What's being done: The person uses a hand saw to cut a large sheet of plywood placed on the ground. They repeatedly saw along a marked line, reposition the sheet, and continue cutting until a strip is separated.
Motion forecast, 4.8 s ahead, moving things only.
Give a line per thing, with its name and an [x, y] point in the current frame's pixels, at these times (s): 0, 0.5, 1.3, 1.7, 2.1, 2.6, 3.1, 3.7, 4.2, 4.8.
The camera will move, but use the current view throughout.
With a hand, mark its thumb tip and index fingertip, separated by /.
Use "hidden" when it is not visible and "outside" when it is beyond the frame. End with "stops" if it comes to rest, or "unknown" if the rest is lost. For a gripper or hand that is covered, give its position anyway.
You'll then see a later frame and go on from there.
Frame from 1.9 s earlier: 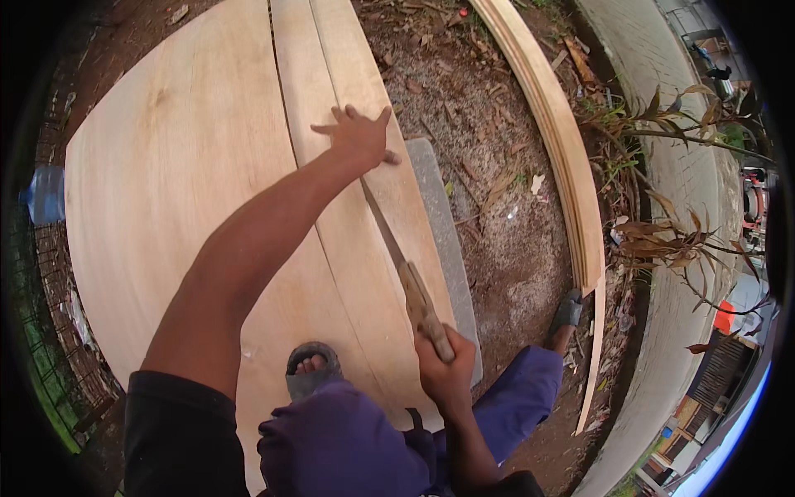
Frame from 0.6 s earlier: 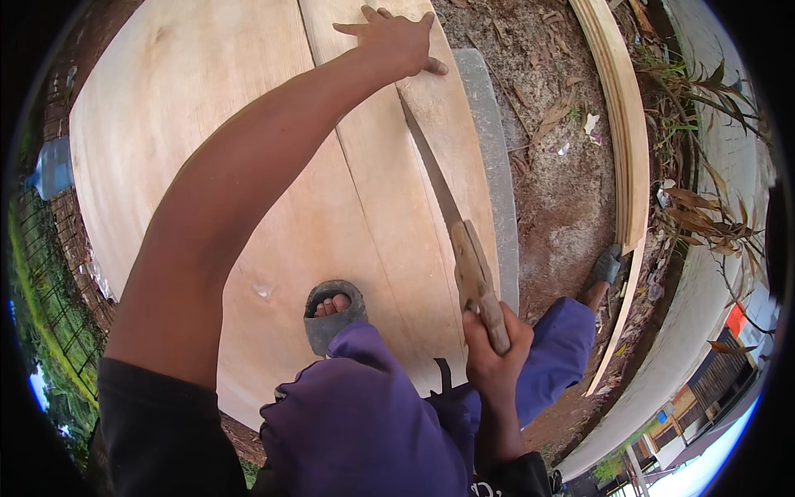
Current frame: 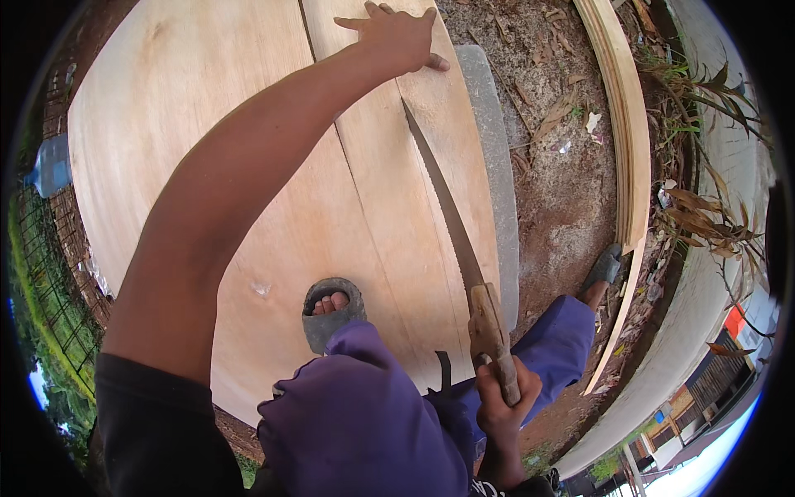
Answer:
hand saw with wooden handle: [473, 276] [471, 285] [444, 176] [450, 196] [418, 180] [435, 187] [463, 290] [479, 330] [474, 331] [475, 322]
left hand: [434, 65]/[425, 10] [434, 69]/[424, 13] [452, 73]/[432, 12] [440, 62]/[427, 4] [408, 70]/[411, 12] [436, 92]/[428, 19] [439, 98]/[429, 26] [431, 92]/[425, 23] [430, 93]/[423, 23] [438, 93]/[424, 23]
right hand: [477, 356]/[485, 373] [478, 363]/[486, 379] [447, 255]/[459, 277] [447, 272]/[456, 291] [408, 222]/[434, 192] [420, 225]/[440, 197] [464, 369]/[487, 333] [484, 398]/[500, 365] [482, 393]/[499, 361] [479, 384]/[495, 353]

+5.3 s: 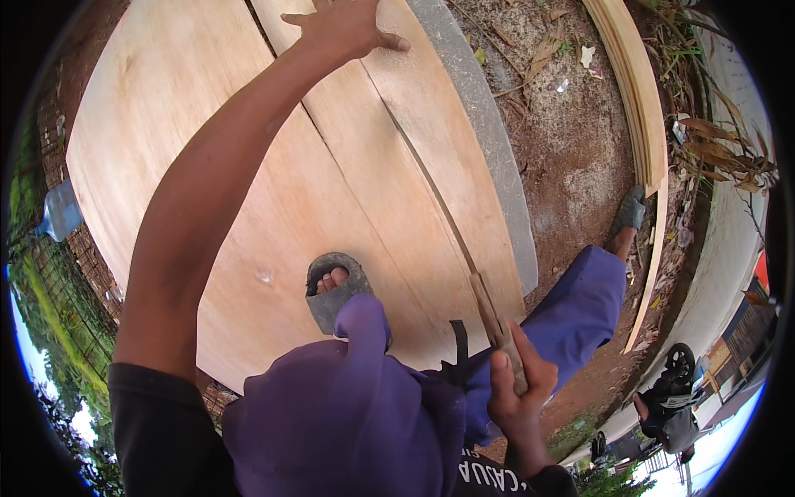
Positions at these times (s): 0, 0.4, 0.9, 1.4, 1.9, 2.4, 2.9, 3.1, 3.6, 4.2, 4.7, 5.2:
hand saw with wooden handle: [473, 271] [471, 287] [474, 282] [447, 204] [475, 270] [472, 269] [480, 267] [435, 173] [433, 186] [434, 194] stops
left hand: [410, 51]/outside [406, 51]/outside [407, 50]/outside [424, 100]/[390, 22] [425, 111]/[391, 28] [426, 106]/[392, 26] [430, 112]/[393, 27] [434, 115]/[393, 24] [426, 103]/[392, 30] [270, 100]/[262, 78] [288, 192]/[266, 172] unknown
right hand: [489, 343]/[505, 307] [484, 353]/[503, 315] [491, 351]/[505, 316] [464, 263]/[474, 233] [488, 338]/[499, 303] [496, 337]/[504, 304] [500, 327]/[506, 296] [456, 236]/[468, 212] [449, 245]/[462, 219] [491, 244]/[511, 217] [471, 236]/[509, 211] [455, 233]/[507, 207]

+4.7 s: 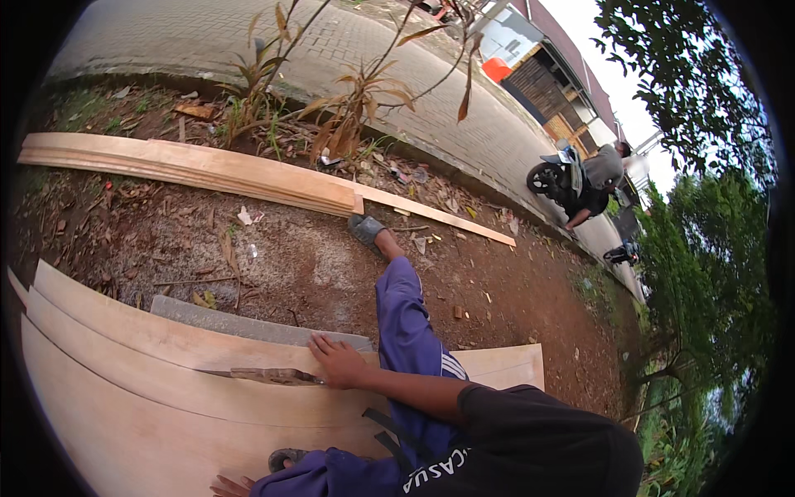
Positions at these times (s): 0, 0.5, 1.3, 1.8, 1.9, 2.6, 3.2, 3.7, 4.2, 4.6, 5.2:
hand saw with wooden handle: [255, 374] [255, 374] [255, 374] [255, 374] [255, 374] [255, 374] [250, 370] [241, 369] [292, 376] [329, 379] [355, 381]
right hand: [320, 372]/[314, 338] [310, 381]/[309, 338] [326, 384]/[304, 327] [321, 379]/[298, 319] [320, 381]/[295, 321] [505, 299]/[501, 293] [303, 393]/[294, 379] [275, 380]/[302, 385] [324, 379]/[350, 388] [380, 383]/[400, 389] [394, 385]/[414, 389]

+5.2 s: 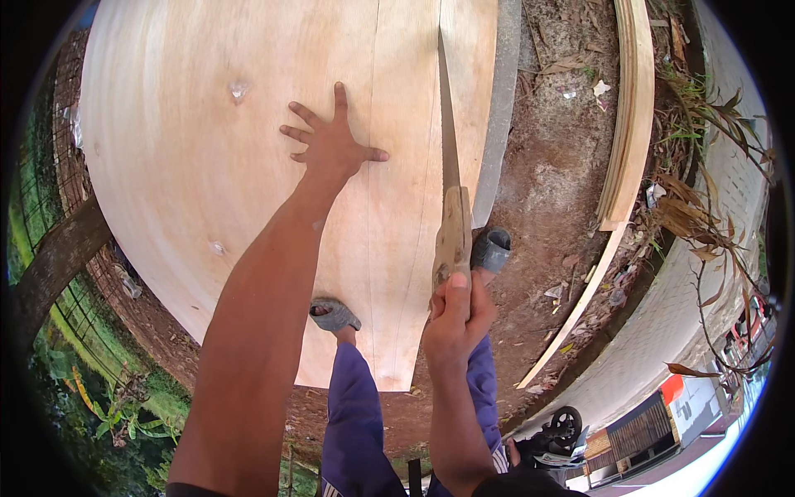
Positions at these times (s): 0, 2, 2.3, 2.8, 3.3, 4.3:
hand saw with wooden handle: [455, 193] [436, 109] stops
left hand: [383, 159]/[335, 88] [371, 201]/[342, 176] [475, 312]/[454, 305] [491, 334]/[459, 304] [402, 454]/[396, 431] outside/[532, 452]
right hand: [452, 253]/[439, 280] [541, 414]/[523, 411] [548, 421]/[526, 422] [564, 410]/[549, 396] [555, 446]/[549, 420] [597, 446]/[594, 421]

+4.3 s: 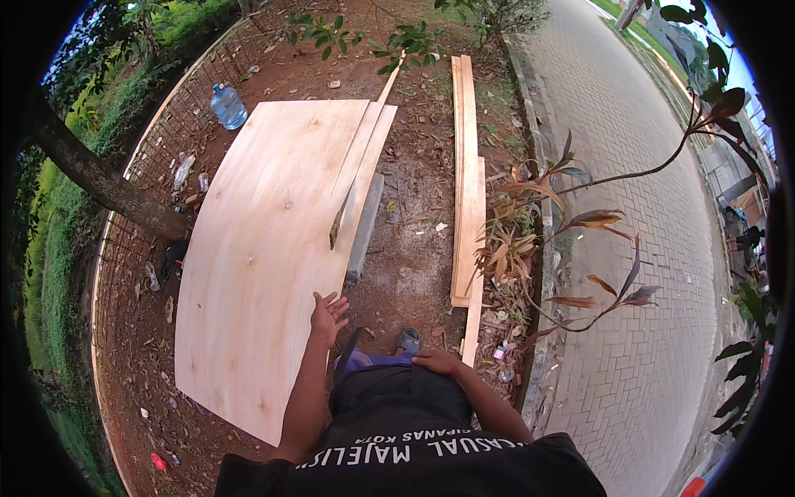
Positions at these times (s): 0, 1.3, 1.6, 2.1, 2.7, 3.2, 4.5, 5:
large plywood sheet: [267, 239] [267, 239] [267, 239] [308, 239] [309, 235] [295, 223] [296, 227] [290, 231]
left hand: [320, 292]/[338, 296] [299, 295]/[309, 304] [323, 301]/[335, 308] [329, 311]/[337, 312] [332, 316]/[341, 318] [335, 310]/[342, 309] [325, 282]/[341, 286] [320, 270]/[333, 282]
right hand: [413, 358]/[413, 352] [433, 239]/[444, 238] [396, 179]/[402, 182] [373, 171]/[378, 178] [376, 157]/[379, 162] [386, 149]/[388, 154] [370, 142]/[374, 146] [357, 156]/[361, 160]

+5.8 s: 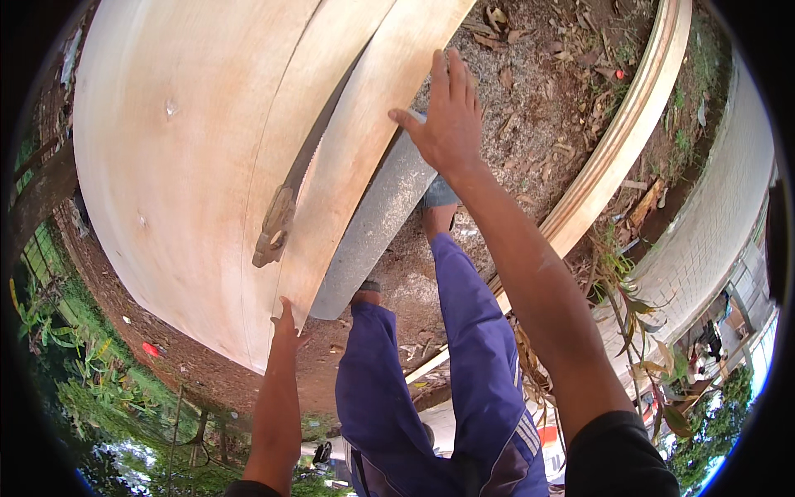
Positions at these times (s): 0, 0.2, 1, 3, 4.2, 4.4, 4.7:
large plywood sheet: [199, 149] [191, 163] [194, 178] hidden [128, 284] stops
left hand: [282, 293]/[276, 319] [287, 289]/[274, 311] [297, 284]/[278, 306] [357, 441]/[359, 421] [277, 438]/[262, 420] [278, 448]/[268, 436] [293, 487]/[285, 474]
right hand: [388, 118]/[439, 61] [373, 141]/[401, 73] [396, 181]/[431, 129] [343, 440]/[342, 432] [355, 476]/[365, 465] [357, 490]/[366, 478] [384, 493]/[392, 479]

